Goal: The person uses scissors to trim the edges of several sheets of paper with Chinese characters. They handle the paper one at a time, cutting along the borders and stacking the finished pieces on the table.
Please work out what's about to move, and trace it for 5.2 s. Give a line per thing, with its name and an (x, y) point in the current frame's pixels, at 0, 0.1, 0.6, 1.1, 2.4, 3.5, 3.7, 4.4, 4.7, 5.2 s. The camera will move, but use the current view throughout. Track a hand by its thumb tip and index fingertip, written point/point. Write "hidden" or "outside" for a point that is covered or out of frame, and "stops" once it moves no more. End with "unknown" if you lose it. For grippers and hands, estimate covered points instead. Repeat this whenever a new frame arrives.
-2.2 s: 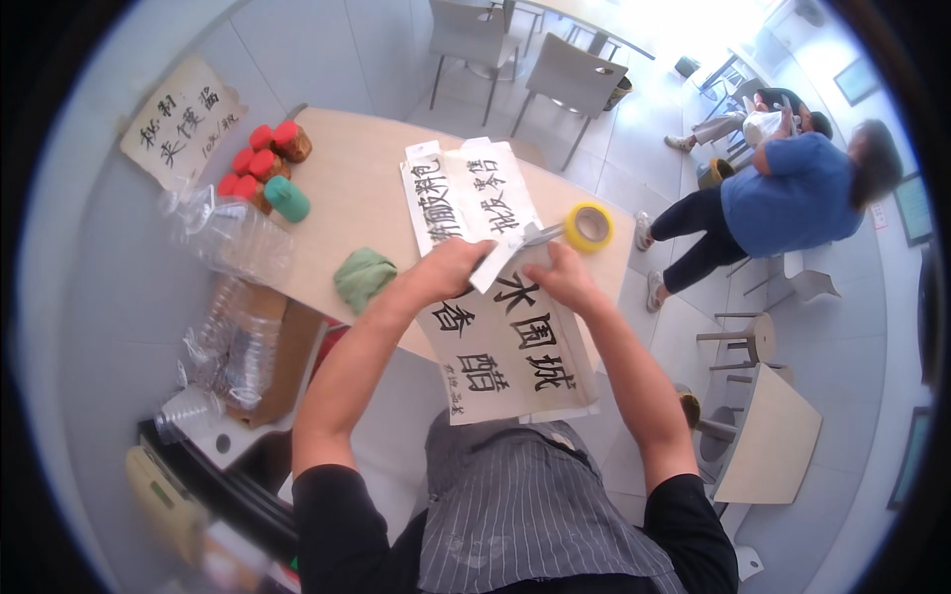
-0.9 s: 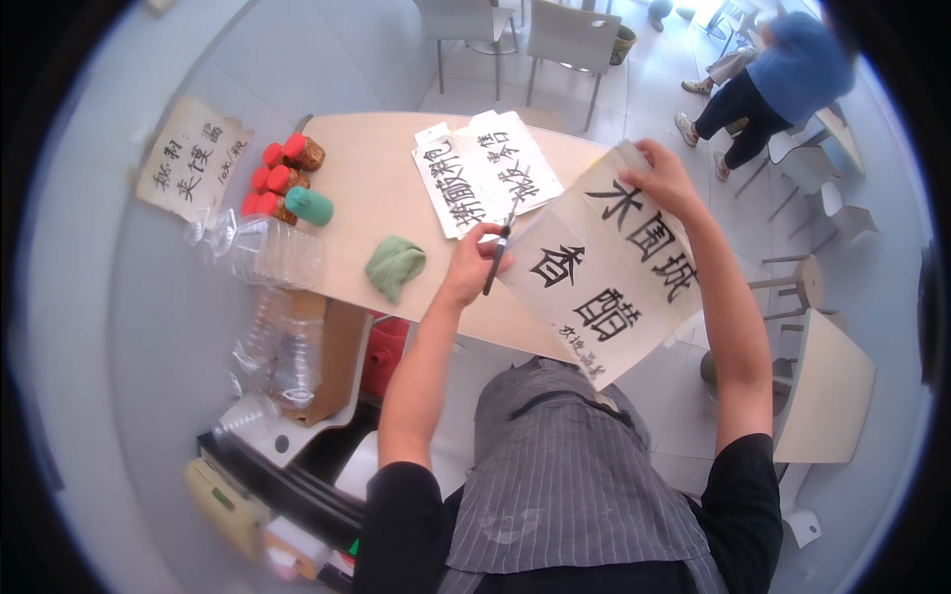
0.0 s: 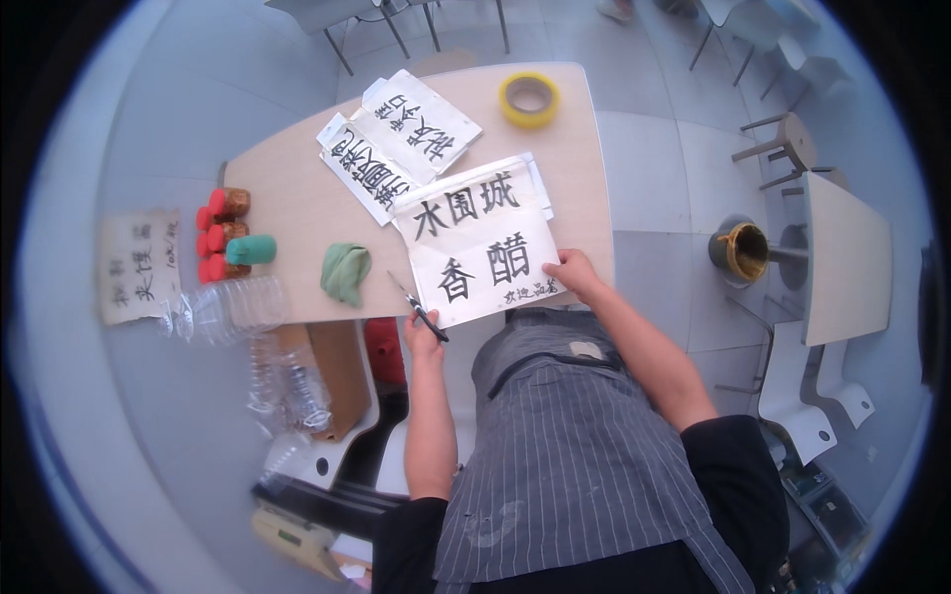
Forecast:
paper sign reading 水围城香醋: (475, 242) (474, 241) (491, 230) (397, 303) (506, 141) (509, 165) (519, 151) (577, 210) stops
black-handled scissors: (416, 307) (418, 309) (426, 305) hidden (419, 273) (428, 271) (439, 253) (532, 314) stops
left hand: (436, 311)/(419, 307) (437, 314)/(418, 311) (446, 308)/(430, 305) (471, 273)/(460, 261) (453, 275)/(430, 265) (468, 276)/(431, 256) (471, 270)/(437, 253) (546, 338)/(530, 327) stops
right hand: (543, 267)/(543, 264) (541, 271)/(544, 269) (560, 260)/(565, 260) (534, 322)/(531, 320) (524, 242)/(513, 219) (508, 258)/(500, 235) (509, 248)/(505, 228) (554, 274)/(557, 261) (555, 282)/(558, 269) (554, 285)/(556, 271)

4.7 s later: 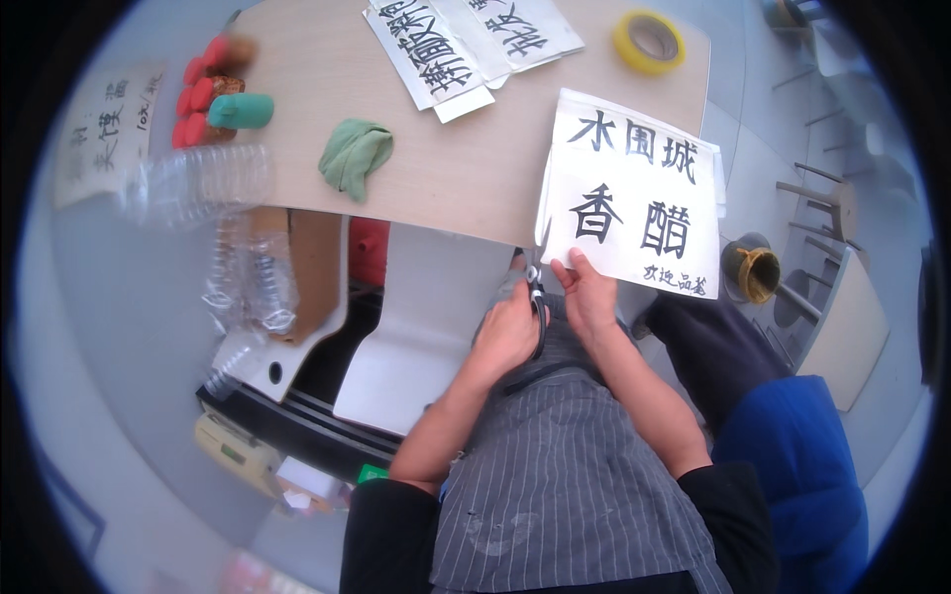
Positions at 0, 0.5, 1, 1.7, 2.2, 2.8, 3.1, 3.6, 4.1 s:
paper sign reading 水围城香醋: (633, 195) (628, 192) (622, 190) (622, 187) (611, 186) (614, 180) stops
black-handled scissors: (535, 285) (532, 278) (532, 271) (532, 258) (527, 242) (529, 226) (530, 215) (531, 209) (527, 201)
left hand: (544, 309)/(526, 292) (541, 303)/(523, 292) (541, 294)/(524, 289) (536, 282)/(523, 276) (533, 259)/(517, 256) (529, 237)/(519, 237) (538, 232)/(519, 227) (538, 232)/(515, 221) (532, 227)/(517, 221)
right hand: (575, 251)/(581, 236) (570, 251)/(575, 235) (566, 248)/(571, 232) (561, 247)/(569, 232) (556, 249)/(564, 233) (554, 244)/(566, 226) (549, 237)/(559, 224) stops

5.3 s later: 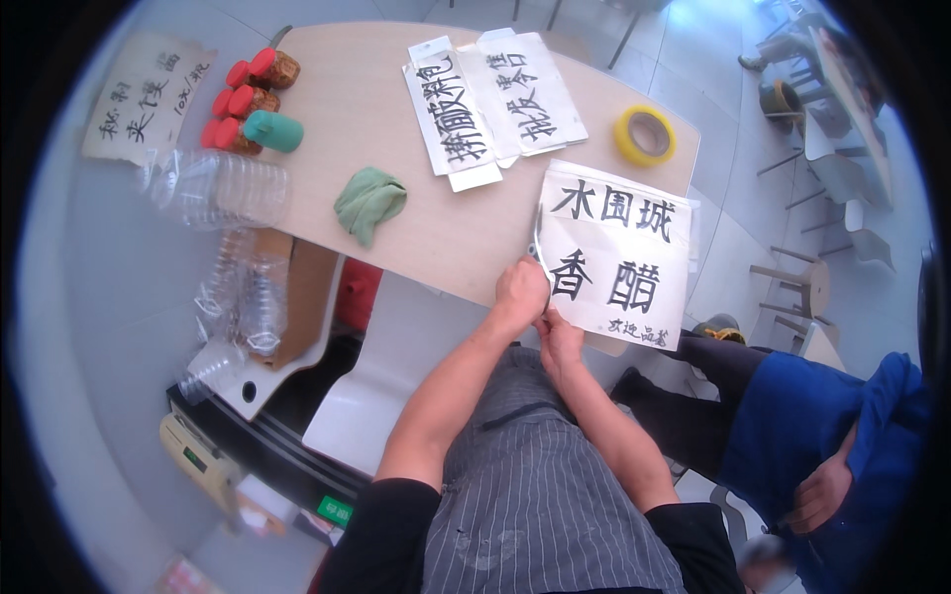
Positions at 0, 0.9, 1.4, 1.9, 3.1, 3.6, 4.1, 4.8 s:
paper sign reading 水围城香醋: (612, 252) (617, 250) (621, 246) (619, 247) (602, 224) (590, 229) (602, 245) (613, 245)
black-handled scissors: (535, 252) (519, 254) (536, 255) (526, 253) (433, 108) (485, 232) (494, 263) (495, 325)
left hand: (535, 273)/(525, 270) (518, 273)/(505, 272) (530, 279)/(523, 275) (526, 278)/(516, 276) (454, 147)/(449, 97) (508, 249)/(484, 234) (511, 277)/(493, 264) (499, 343)/(481, 328)
right hand: (549, 305)/(553, 294) (560, 303)/(566, 294) (560, 303)/(569, 290) (560, 303)/(568, 291) (716, 301)/(711, 269) (544, 292)/(547, 259) (537, 286)/(540, 283) (535, 277)/(544, 274)

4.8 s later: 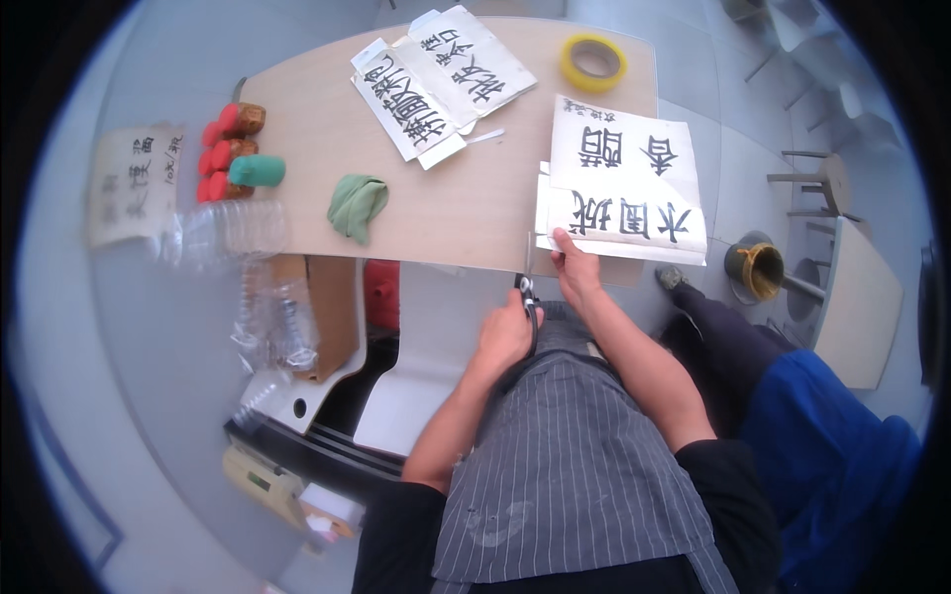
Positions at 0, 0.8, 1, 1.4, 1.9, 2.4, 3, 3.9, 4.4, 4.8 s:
paper sign reading 水围城香醋: (624, 181) (610, 176) (608, 178) (604, 174) stops
black-handled scissors: (528, 290) (544, 272) (542, 266) (540, 253) (537, 248) (535, 252) (531, 254) (516, 253) (495, 257) (525, 265)
left hand: (536, 307)/(514, 296) (555, 288)/(535, 289) (553, 284)/(532, 285) (556, 270)/(532, 270) (558, 260)/(536, 268) (552, 267)/(533, 274) (535, 273)/(523, 274) (530, 278)/(518, 276) (508, 280)/(493, 277) (521, 285)/(515, 285)
right hand: (556, 233)/(563, 227) (551, 230)/(551, 231) (545, 229)/(546, 230) (538, 225)/(534, 228) (537, 220)/(532, 222) (539, 224)/(537, 226) (543, 237)/(544, 236) (544, 236)/(543, 235) (546, 233)/(547, 228) (546, 231)/(547, 227)

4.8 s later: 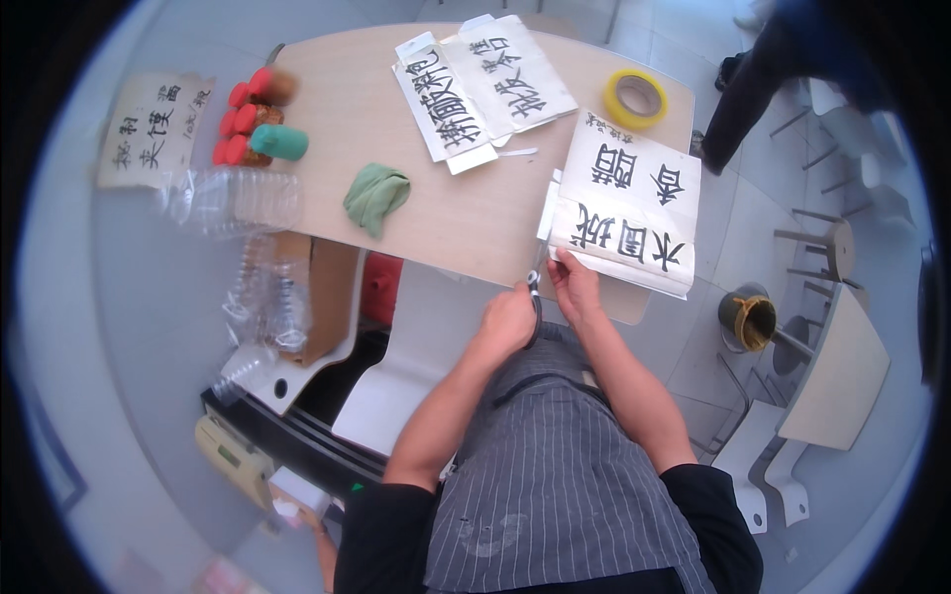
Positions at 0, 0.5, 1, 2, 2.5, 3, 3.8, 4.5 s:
black-handled scissors: (533, 281) (542, 267) (541, 264) (543, 258) (546, 256) (547, 249) (547, 234) (537, 219)
left hand: (527, 300)/(520, 299) (538, 281)/(530, 283) (541, 277)/(534, 283) (547, 278)/(535, 276) (548, 268)/(538, 272) (551, 258)/(537, 261) (545, 252)/(536, 248) (532, 238)/(527, 236)
right hand: (560, 251)/(562, 246) (558, 253)/(559, 250) (556, 253)/(557, 249) (555, 255)/(555, 251) (553, 255)/(555, 249) (554, 257)/(551, 251) (561, 255)/(556, 244) (606, 263)/(613, 253)

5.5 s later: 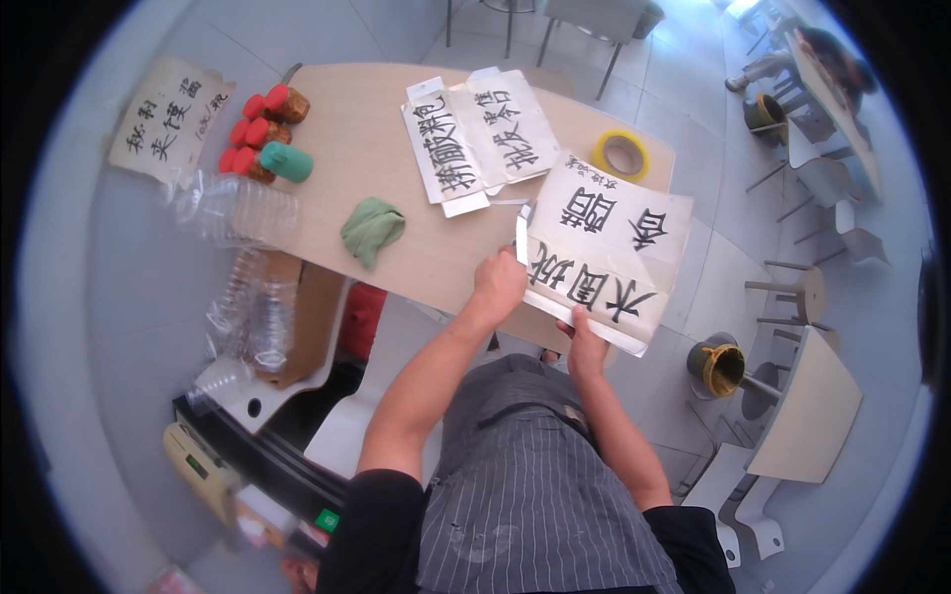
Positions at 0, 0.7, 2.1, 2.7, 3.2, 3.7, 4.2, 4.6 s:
paper sign reading 水围城香醋: (603, 249) (602, 259) (643, 250) (602, 285) (605, 295) (621, 289) (600, 295) (578, 280)
black-handled scissors: (517, 249) (519, 261) (481, 243) stops
left hand: (513, 267)/(509, 263) (523, 266)/(518, 268) (463, 261)/(461, 236) (539, 247)/(544, 227) (531, 259)/(534, 243) (538, 284)/(542, 261) (505, 268)/(501, 264) (446, 200)/(448, 208)
right hand: (580, 307)/(584, 298) (588, 311)/(590, 305) (657, 325)/(659, 309) (676, 319)/(672, 295) (696, 269)/(687, 261) (694, 234)/(691, 222) (649, 232)/(650, 224) (633, 235)/(638, 235)

